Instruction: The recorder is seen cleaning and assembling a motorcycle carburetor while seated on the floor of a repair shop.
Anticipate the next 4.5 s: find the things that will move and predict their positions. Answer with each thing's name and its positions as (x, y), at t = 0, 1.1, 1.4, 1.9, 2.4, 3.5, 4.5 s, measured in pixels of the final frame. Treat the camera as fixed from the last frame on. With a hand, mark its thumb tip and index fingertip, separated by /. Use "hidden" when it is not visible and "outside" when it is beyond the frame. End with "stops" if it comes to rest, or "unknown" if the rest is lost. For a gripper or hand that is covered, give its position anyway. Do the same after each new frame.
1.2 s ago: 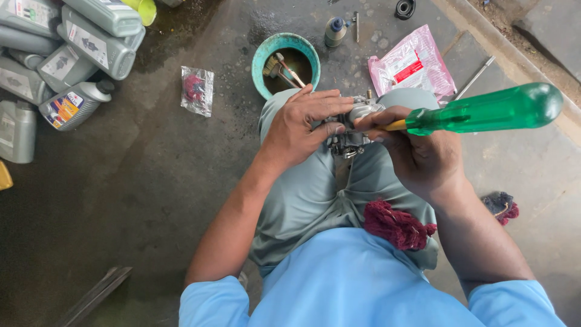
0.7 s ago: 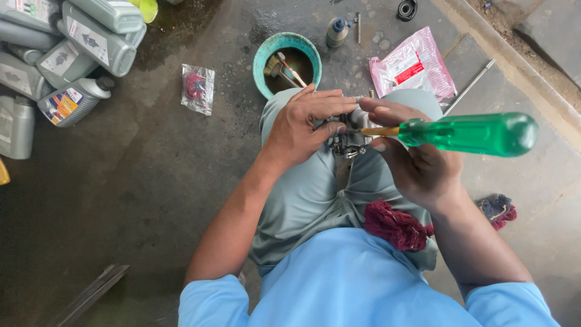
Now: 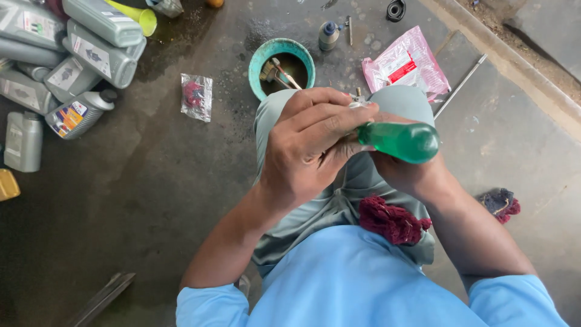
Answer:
green-handled screwdriver with yellow shaft: (381, 137) (389, 149) (386, 148) (382, 153) (376, 149) (449, 121) (442, 134)
silver metal carburetor: (355, 111) (346, 128) (354, 119) (358, 113) (351, 118) stops
left hand: (375, 145)/(373, 104) (374, 149)/(359, 84) (374, 150)/(363, 87) (366, 148)/(371, 117) (366, 151)/(372, 123) (402, 144)/(411, 125) (401, 147)/(416, 130)
right hand: (363, 143)/(358, 126) (355, 146)/(348, 118) (353, 141)/(353, 106) (355, 145)/(348, 129) (351, 151)/(348, 136) (433, 141)/(529, 89) (417, 182)/(544, 89)

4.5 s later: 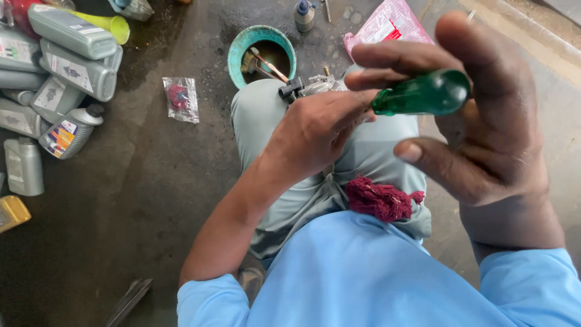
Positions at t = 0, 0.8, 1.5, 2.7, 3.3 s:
green-handled screwdriver with yellow shaft: (399, 98) (388, 111) (401, 109) outside (414, 178)
silver metal carburetor: (313, 94) (320, 97) (336, 109) (332, 113) (330, 117)
left hand: (370, 119)/(378, 99) (355, 129)/(372, 100) (347, 153)/(334, 65) (341, 139)/(329, 83) (341, 145)/(329, 87)
right hand: (382, 151)/(472, 27) (368, 139)/(441, 45) (387, 155)/(383, 102) (518, 112)/(567, 74) (417, 167)/(435, 147)

